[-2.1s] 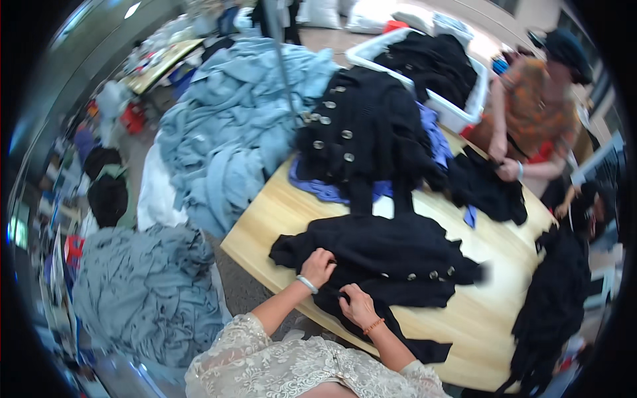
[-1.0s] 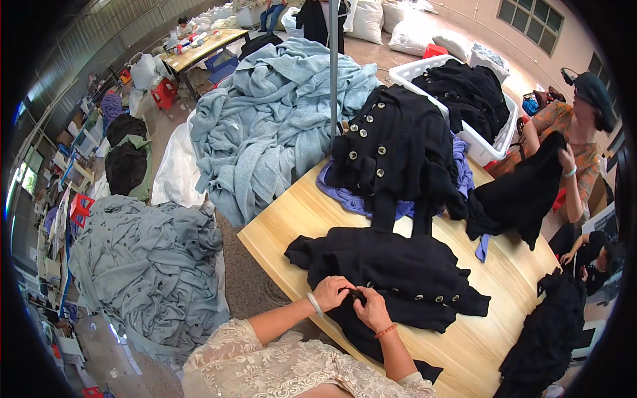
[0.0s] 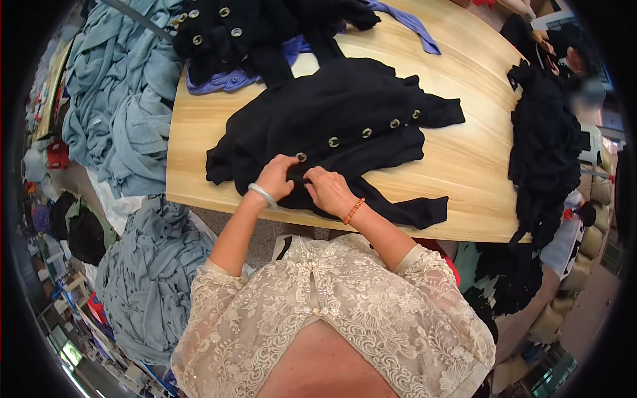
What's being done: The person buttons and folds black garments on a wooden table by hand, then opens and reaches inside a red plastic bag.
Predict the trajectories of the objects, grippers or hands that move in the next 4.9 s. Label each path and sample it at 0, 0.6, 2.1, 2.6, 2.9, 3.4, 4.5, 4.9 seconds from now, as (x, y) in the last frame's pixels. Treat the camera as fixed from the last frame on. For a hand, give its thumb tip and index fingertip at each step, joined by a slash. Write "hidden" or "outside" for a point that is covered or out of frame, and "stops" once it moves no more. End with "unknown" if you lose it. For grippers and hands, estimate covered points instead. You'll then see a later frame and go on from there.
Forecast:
black buttoned cardigan: (318, 129) (318, 117) (331, 127) (322, 123) (320, 124) (325, 126) (309, 140) (312, 132)
left hand: (290, 178)/(296, 162) (303, 162)/(301, 162) (321, 155)/(325, 145) (331, 172)/(331, 166) (319, 168)/(324, 161) (309, 168)/(306, 164) (363, 167)/(357, 166) (351, 179)/(357, 168)
right hand: (308, 186)/(309, 180) (310, 176)/(312, 161) (327, 180)/(329, 177) (333, 179)/(336, 162) (335, 172)/(330, 162) (336, 181)/(337, 174) (362, 180)/(366, 164) (359, 181)/(360, 168)

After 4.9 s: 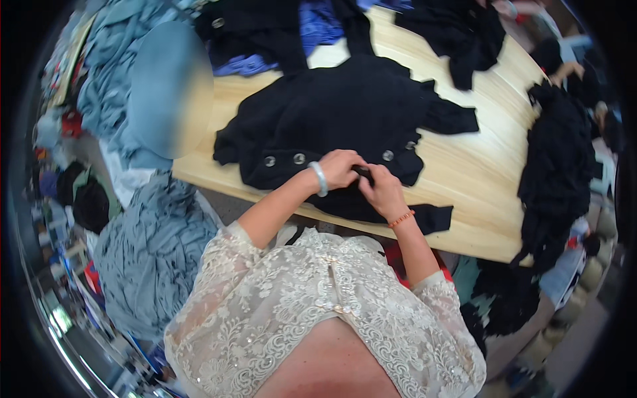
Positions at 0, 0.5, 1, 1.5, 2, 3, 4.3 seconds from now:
black buttoned cardigan: (323, 124) (341, 127) (342, 120) (329, 124) (333, 128) (336, 121) (331, 127)
left hand: (357, 176)/(364, 166) (345, 167)/(351, 165) (362, 158)/(371, 154) (374, 164)/(372, 161) (373, 178)/(375, 172) (381, 163)/(382, 161) (385, 173)/(390, 170)
right hand: (364, 179)/(368, 166) (363, 180)/(361, 173) (367, 181)/(367, 178) (372, 181)/(376, 175) (377, 179)/(382, 168) (383, 187)/(385, 185) (398, 186)/(398, 181)

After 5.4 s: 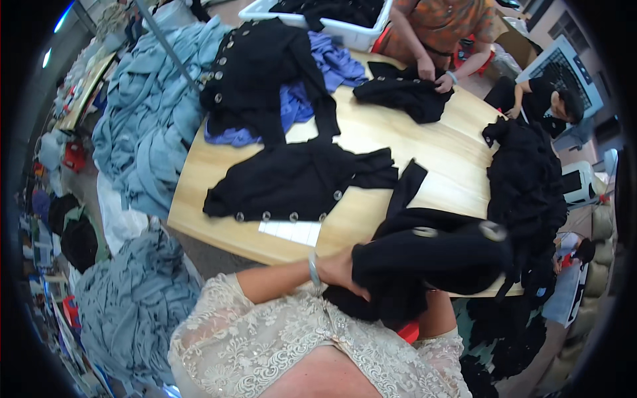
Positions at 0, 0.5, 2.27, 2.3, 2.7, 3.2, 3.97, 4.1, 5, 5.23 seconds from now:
black buttoned cardigan: (418, 259) (340, 200) hidden hidden hidden hidden hidden hidden hidden hidden
black buttoned cardigan: (289, 184) (289, 184) (320, 177) (317, 176) (315, 200) (310, 202) (310, 201) (305, 198) (326, 204) (325, 203)
left hand: (366, 296)/(387, 244) (343, 160)/(348, 164) (258, 150)/(268, 140) (256, 147)/(265, 138) (248, 211)/(254, 194) (239, 221)/(244, 211) (233, 217)/(239, 209) (224, 208)/(229, 205) (256, 166)/(248, 171) (257, 173)/(247, 179)
right hand: (404, 248)/(410, 219) (385, 193)/(387, 185) (416, 139)/(411, 129) (412, 138)/(408, 128) (345, 240)/(347, 229) (318, 235)/(319, 222) (279, 225)/(283, 218) (288, 238)/(295, 228) (386, 173)/(388, 182) (380, 174)/(380, 183)

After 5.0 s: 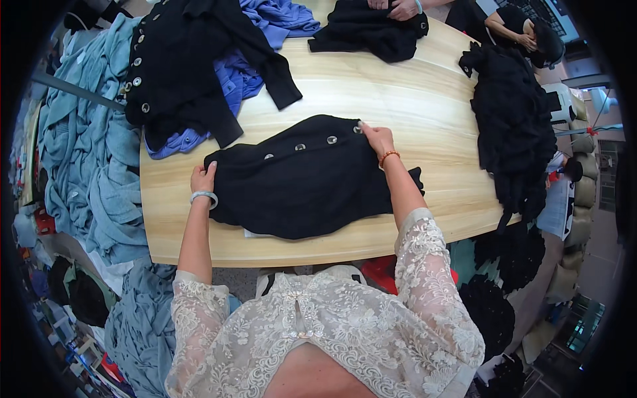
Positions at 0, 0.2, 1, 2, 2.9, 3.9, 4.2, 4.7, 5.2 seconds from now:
black buttoned cardigan: (304, 181) (302, 181) (300, 180) (301, 183) (310, 200) (315, 201) (316, 197) (310, 205) (312, 204)
left hand: (212, 162)/(205, 169) (215, 169)/(207, 179) (213, 185)/(217, 192) (213, 190)/(219, 189) (250, 231)/(242, 224) (265, 223)/(265, 214) (270, 221)/(267, 220) (275, 230)/(278, 224) (273, 226)/(274, 223)
right hand: (360, 123)/(364, 132) (353, 126)/(354, 135) (344, 126)/(351, 134) (341, 136)/(350, 129) (345, 201)/(345, 190) (271, 242)/(275, 235) (270, 241)/(272, 232) (274, 238)/(276, 225) (282, 235)/(281, 225)

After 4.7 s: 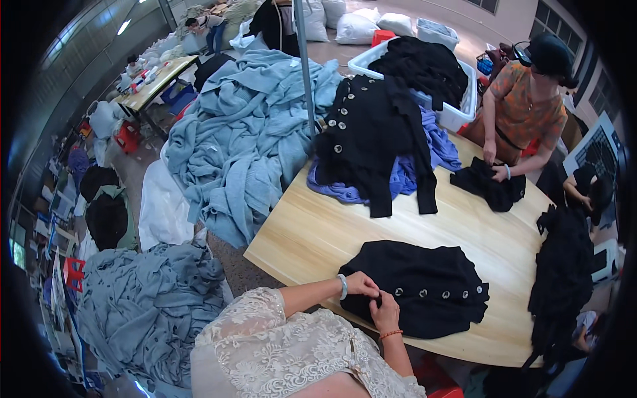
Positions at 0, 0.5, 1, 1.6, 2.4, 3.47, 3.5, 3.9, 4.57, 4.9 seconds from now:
left hand: (376, 296)/(377, 294) (374, 293)/(374, 292) (371, 293)/(383, 285) (378, 288)/(385, 280) (382, 297)/(389, 292) (403, 298)/(408, 296) (402, 297)/(407, 295) (402, 300)/(399, 300) (386, 295)/(391, 295) (379, 291)/(381, 287)
right hand: (373, 301)/(380, 292) (379, 302)/(381, 295) (383, 308)/(386, 305) (377, 306)/(381, 303) (385, 302)/(393, 294) (396, 311)/(399, 310) (396, 311)/(399, 310) (400, 309)/(410, 301) (398, 305)/(396, 299) (392, 308)/(394, 307)

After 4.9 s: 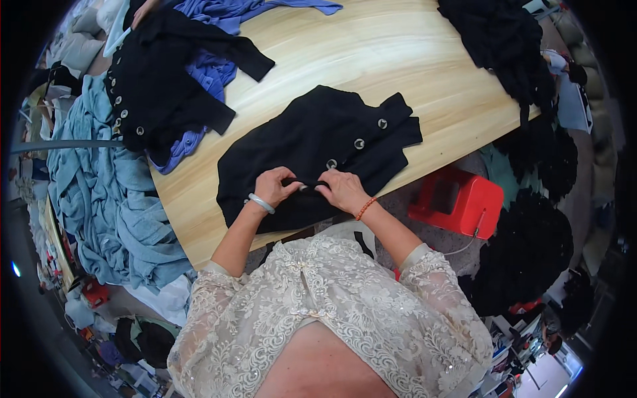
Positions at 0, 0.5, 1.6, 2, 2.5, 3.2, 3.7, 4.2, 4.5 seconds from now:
black buttoned cardigan: (314, 154) (299, 156) (291, 164) (291, 154) (300, 159) (297, 157) (287, 160) stops
left hand: (295, 184)/(292, 179) (332, 170)/(332, 167) (322, 178)/(325, 173) (327, 171)/(332, 166) (344, 166)/(342, 167) (345, 167)/(343, 166) (344, 171)/(346, 165) (340, 178)/(341, 174) (352, 172)/(347, 164)
right hand: (322, 187)/(323, 183) (336, 186)/(338, 180) (338, 182)/(335, 176) (352, 180)/(351, 175) (352, 183)/(353, 176) (351, 180)/(355, 168) (357, 175)/(355, 165) (352, 186)/(353, 179) (375, 181)/(378, 174)

